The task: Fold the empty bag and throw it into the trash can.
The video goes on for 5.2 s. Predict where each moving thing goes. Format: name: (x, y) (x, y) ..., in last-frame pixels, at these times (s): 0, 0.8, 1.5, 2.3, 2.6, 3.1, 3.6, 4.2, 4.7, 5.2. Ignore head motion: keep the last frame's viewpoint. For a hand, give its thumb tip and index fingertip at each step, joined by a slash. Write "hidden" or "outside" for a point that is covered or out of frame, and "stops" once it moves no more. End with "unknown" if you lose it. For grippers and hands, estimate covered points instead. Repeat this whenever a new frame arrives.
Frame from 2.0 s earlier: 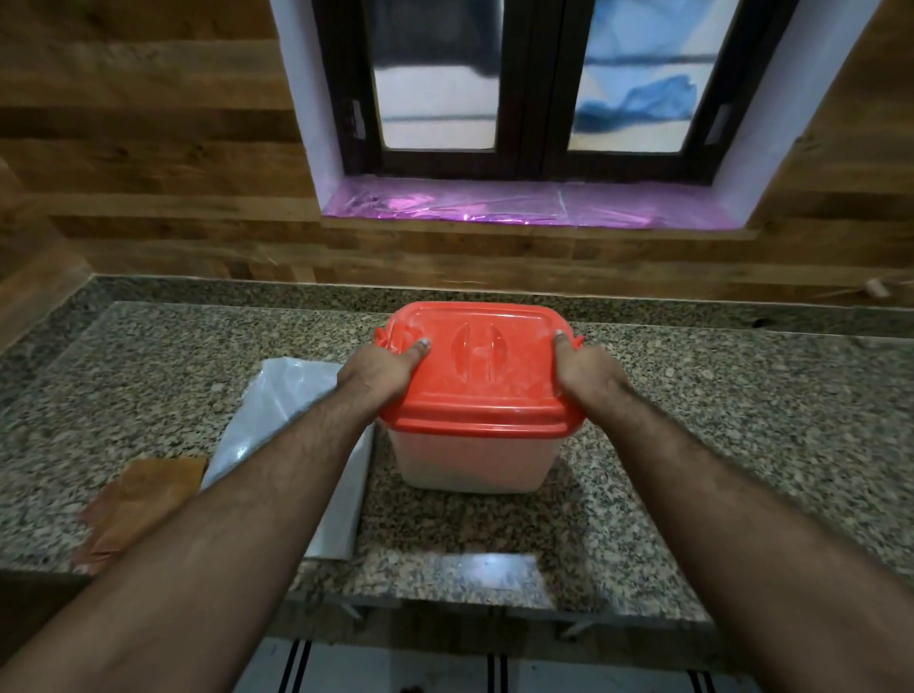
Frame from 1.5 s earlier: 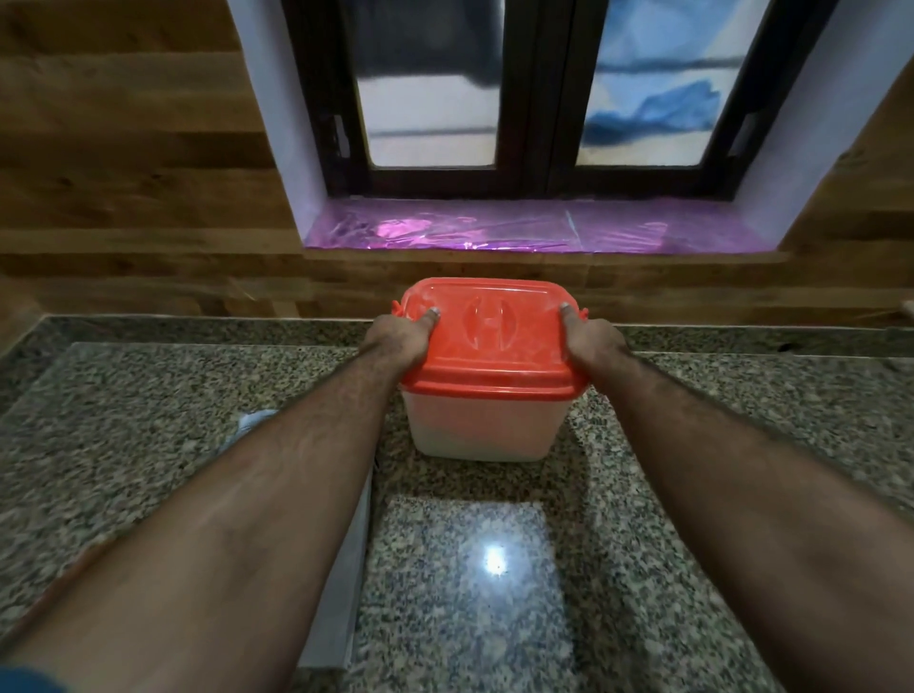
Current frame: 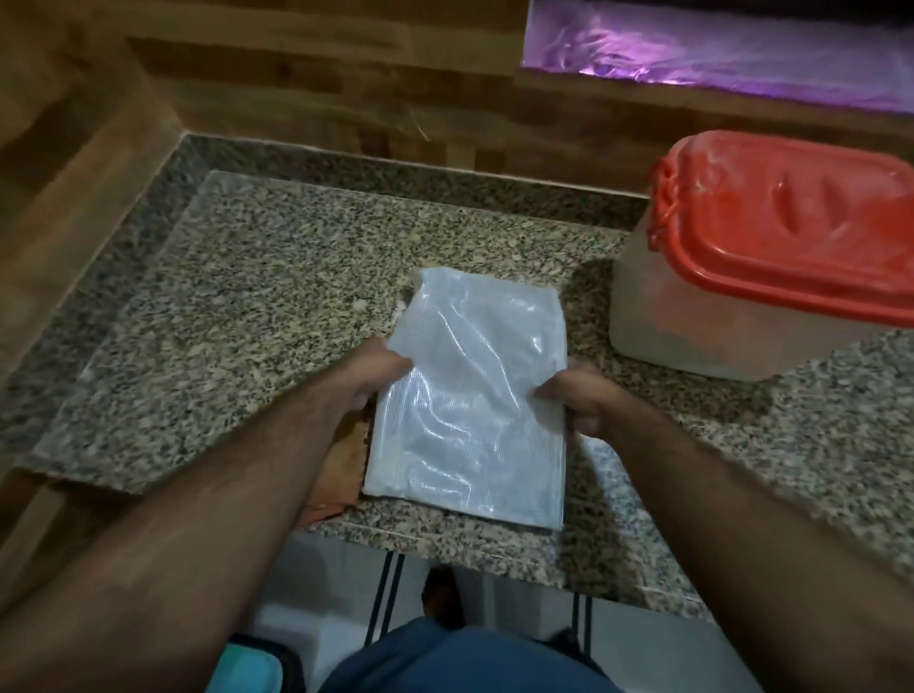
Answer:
white plastic bag: (471, 396) (472, 287) (496, 311) (404, 553) outside outside outside outside outside (256, 691)
light blue dustpan: (246, 672) (246, 672) (246, 672) (246, 672) (246, 672) (246, 672) (246, 672) (247, 679) (264, 614) (257, 620)
left hand: (409, 370)/(409, 366) (382, 340)/(401, 336) (407, 326)/(412, 343) (393, 670)/(364, 579) outside outside outside outside outside unknown
right hand: (537, 403)/(524, 384) (589, 310)/(554, 313) (517, 342)/(520, 305) (478, 561)/(432, 513) (342, 644)/(314, 671) outside outside outside (263, 688)/(279, 688) outside

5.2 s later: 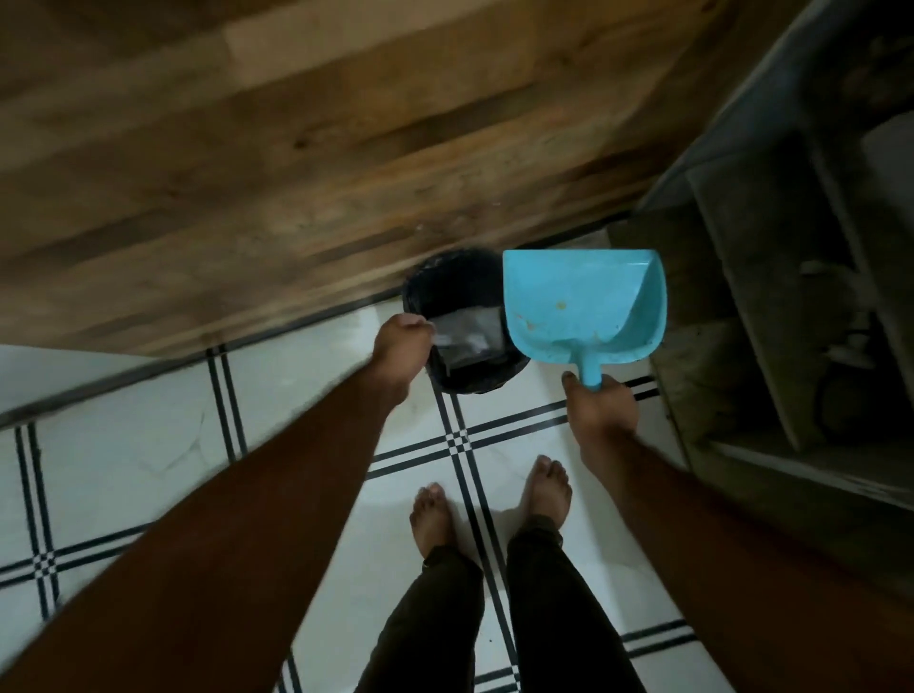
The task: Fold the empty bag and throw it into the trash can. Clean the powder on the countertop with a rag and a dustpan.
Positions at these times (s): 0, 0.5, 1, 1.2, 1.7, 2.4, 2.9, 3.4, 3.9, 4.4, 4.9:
light blue dustpan: (583, 306) outside hidden hidden outside outside outside outside outside outside outside
right hand: (567, 371)/(572, 391) outside unknown

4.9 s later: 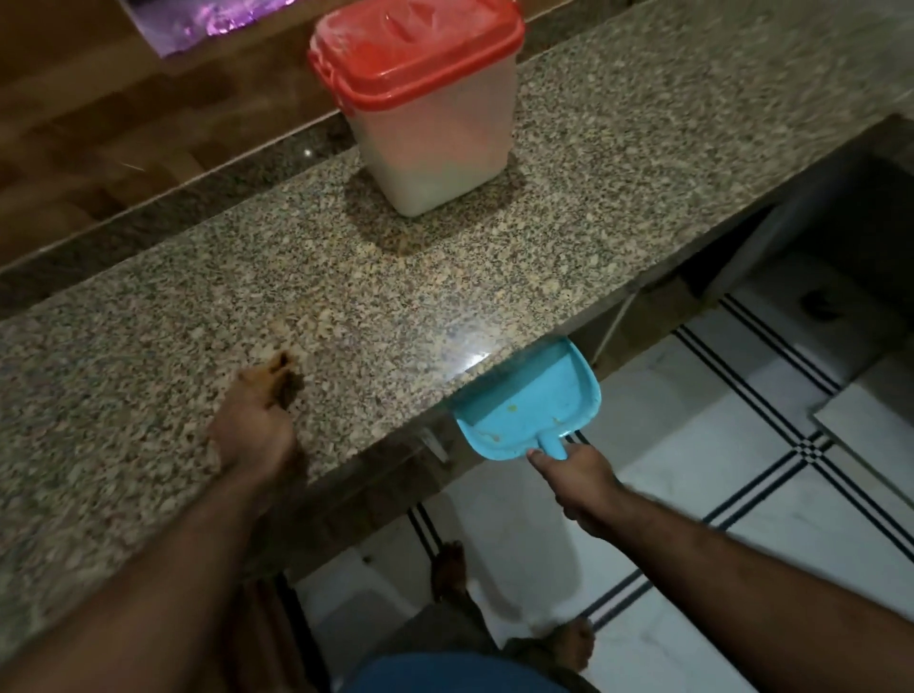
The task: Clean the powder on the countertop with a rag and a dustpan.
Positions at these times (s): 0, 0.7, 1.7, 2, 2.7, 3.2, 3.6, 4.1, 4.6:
light blue dustpan: (528, 402) (553, 399) (494, 356) (462, 327) (563, 415) (585, 409) (641, 359) (686, 324) (688, 324)
orange rag: (276, 380) (433, 303) (340, 214) (358, 204) (468, 337) (328, 388) (554, 254) (677, 177) (652, 249)
left hand: (271, 412)/(278, 376) (448, 314)/(449, 286) (330, 225)/(344, 225) (363, 230)/(349, 222) (487, 364)/(504, 342) (355, 406)/(332, 400) (539, 243)/(546, 238) (659, 178)/(689, 169) (644, 242)/(647, 238)
right hand: (531, 448)/(542, 464) (566, 443)/(576, 458) (537, 402)/(553, 415) (500, 367)/(518, 379) (619, 469)/(636, 477) (641, 461)/(653, 470) (682, 418)/(692, 430) (731, 380)/(734, 389) (733, 372)/(731, 380)

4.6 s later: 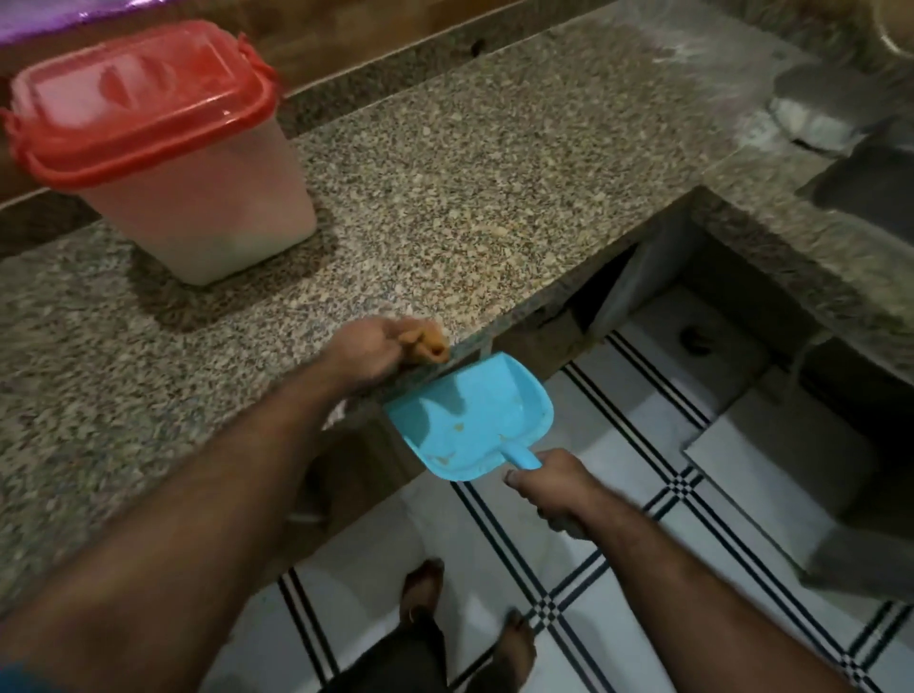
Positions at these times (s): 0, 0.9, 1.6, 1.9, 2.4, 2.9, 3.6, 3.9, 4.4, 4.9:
light blue dustpan: (473, 417) (457, 459) outside outside outside outside outside outside outside outside
orange rag: (424, 342) (396, 347) outside outside outside outside outside outside outside outside
left hand: (417, 334)/(428, 325) (374, 386)/(388, 352) outside outside outside outside outside outside outside outside
right hand: (510, 474)/(513, 480) (515, 503)/(524, 506) outside/(342, 679) outside outside outside outside outside outside outside

